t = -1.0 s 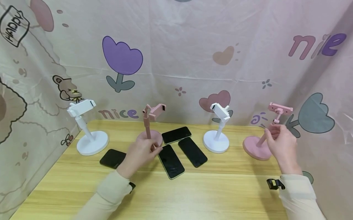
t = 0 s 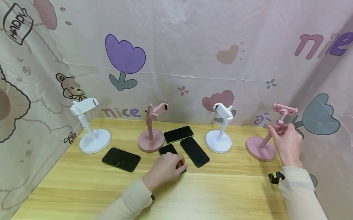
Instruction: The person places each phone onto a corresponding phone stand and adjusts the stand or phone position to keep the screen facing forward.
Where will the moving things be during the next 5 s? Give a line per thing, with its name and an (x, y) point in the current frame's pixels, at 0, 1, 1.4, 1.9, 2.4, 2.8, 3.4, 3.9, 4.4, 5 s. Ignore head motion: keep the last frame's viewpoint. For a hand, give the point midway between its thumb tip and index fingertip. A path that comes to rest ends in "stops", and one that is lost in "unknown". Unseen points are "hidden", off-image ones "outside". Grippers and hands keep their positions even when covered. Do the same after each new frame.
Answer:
pink phone stand: (271, 133) (270, 135) (270, 139) (267, 145) (265, 146) (256, 152) (245, 158) (235, 167) (224, 175) (212, 181)
left hand: (181, 167) (190, 166) (191, 165) (192, 165) (194, 165) (196, 166) (199, 167) (202, 170) (206, 175) (203, 181)
right hand: (275, 128) (275, 130) (274, 134) (269, 141) (266, 142) (260, 143) (249, 150) (240, 159) (225, 165) (207, 170)

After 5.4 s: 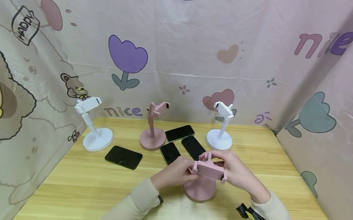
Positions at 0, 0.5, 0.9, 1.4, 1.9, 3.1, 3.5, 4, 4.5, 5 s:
pink phone stand: (204, 178) (203, 181) (198, 184) (198, 185) (197, 185) (197, 185) (197, 185) (196, 185) (197, 184) (200, 182)
black smartphone: (194, 148) (194, 148) (194, 148) (194, 148) (194, 148) (195, 149) (195, 149) (195, 148) (198, 146) (209, 145)
left hand: (195, 178) (193, 180) (193, 179) (191, 181) (187, 177) (185, 177) (189, 183) (191, 182) (190, 182) (194, 178)
right hand: (201, 169) (197, 170) (192, 172) (196, 166) (200, 151) (188, 145) (187, 150) (187, 149) (192, 145) (204, 139)

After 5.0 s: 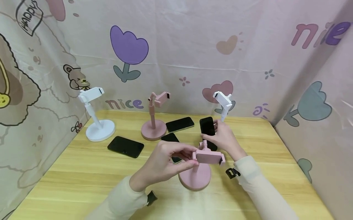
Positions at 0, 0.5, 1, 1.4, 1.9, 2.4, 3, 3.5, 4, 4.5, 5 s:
pink phone stand: (200, 165) (204, 162) (206, 160) (207, 157) (207, 155) stops
black smartphone: (208, 133) (222, 131) (235, 129) (250, 124) (265, 119) (250, 124) (241, 129) (242, 127) (238, 125) stops
left hand: (195, 161) (200, 157) (203, 153) (205, 150) (206, 146) stops
right hand: (204, 129) (219, 127) (232, 125) (249, 119) (268, 112) (253, 114) (244, 119) (240, 117) (234, 115) stops

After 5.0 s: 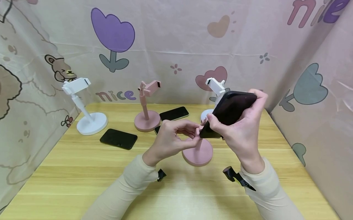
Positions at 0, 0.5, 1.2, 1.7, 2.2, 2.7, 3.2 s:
black smartphone: (228, 114) (228, 114) (226, 114) (225, 116) (224, 119) (222, 120) (221, 120)
right hand: (223, 105) (224, 105) (219, 106) (218, 107) (216, 111) (214, 113) (216, 110)

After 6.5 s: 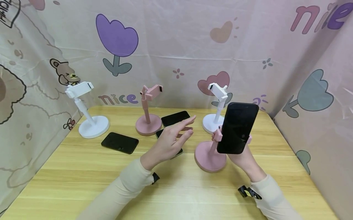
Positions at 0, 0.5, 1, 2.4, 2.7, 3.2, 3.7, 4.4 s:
pink phone stand: hidden (229, 142) (241, 134) (246, 112) (245, 112) (244, 110) stops
black smartphone: hidden (256, 126) (269, 117) (270, 91) (269, 90) (267, 90) stops
left hand: (192, 125) (184, 129) (178, 137) (172, 139) stops

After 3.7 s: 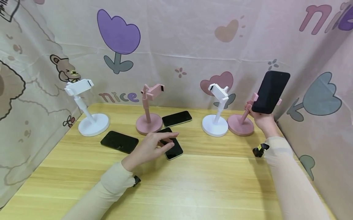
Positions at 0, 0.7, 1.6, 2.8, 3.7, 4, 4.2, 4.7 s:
white phone stand: (220, 111) (220, 111) (220, 111) (219, 111) (212, 119) (210, 123) (208, 126) (205, 133)
left hand: (173, 141) (172, 141) (170, 139) (168, 141) (165, 141) (164, 141) (163, 140) (156, 137)
right hand: (246, 104) (249, 104) (236, 117) (220, 102) (211, 107) (209, 112) (207, 115) (204, 123)

